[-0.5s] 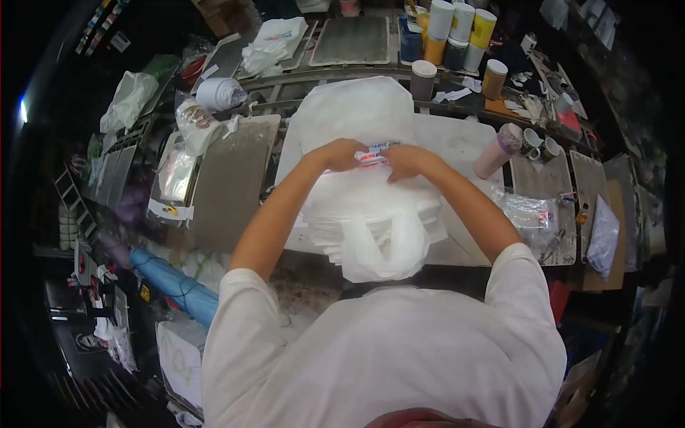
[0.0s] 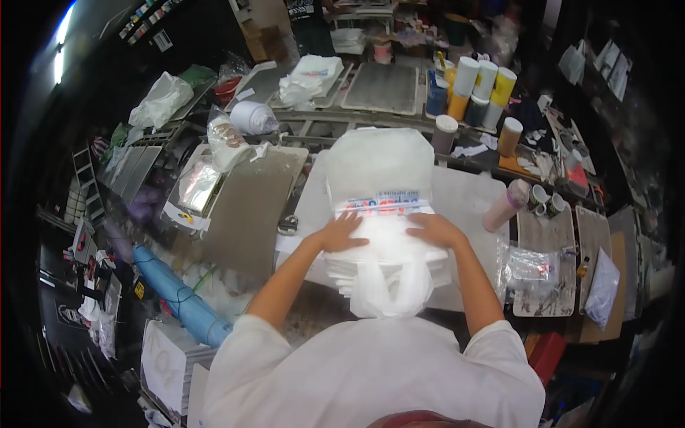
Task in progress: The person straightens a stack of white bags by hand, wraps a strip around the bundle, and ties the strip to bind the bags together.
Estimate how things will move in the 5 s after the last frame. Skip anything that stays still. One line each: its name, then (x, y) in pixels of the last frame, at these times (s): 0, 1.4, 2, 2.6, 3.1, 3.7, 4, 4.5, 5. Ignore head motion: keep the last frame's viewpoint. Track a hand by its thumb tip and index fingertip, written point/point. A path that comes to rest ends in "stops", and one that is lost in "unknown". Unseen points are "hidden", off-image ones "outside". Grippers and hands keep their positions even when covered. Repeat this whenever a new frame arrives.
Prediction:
tied bundle of white printed bags: (383, 214) (379, 213) (385, 215) (386, 208) (384, 211) (393, 194) (404, 165) (372, 124) (351, 152)
left hand: (367, 243)/(359, 216) (356, 254)/(361, 260) (335, 276)/(328, 281) (328, 277)/(314, 273) (325, 279)/(314, 274) (323, 281)/(314, 276) (320, 283)/(313, 276) (321, 283)/(314, 276) (308, 227)/(321, 231)
right hand: (408, 231)/(412, 215) (399, 199)/(396, 194) (403, 201)/(404, 196) (399, 200)/(400, 199) (391, 199)/(396, 197) (417, 170)/(422, 171) (450, 129)/(456, 128) (403, 68)/(412, 69) (398, 108)/(402, 94)

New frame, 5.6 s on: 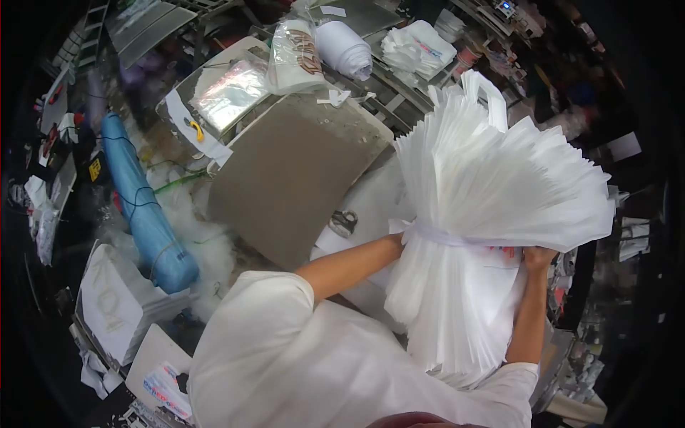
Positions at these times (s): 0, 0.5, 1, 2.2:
tied bundle of white printed bags: (476, 230) (387, 136) (409, 121) (389, 141)
left hand: (411, 206)/(422, 209) (365, 198)/(370, 199) (405, 142)/(404, 144) (384, 147)/(377, 141)
right hand: (526, 231)/(538, 218) (428, 157)/(411, 133) (409, 187)/(406, 183) (391, 153)/(401, 140)

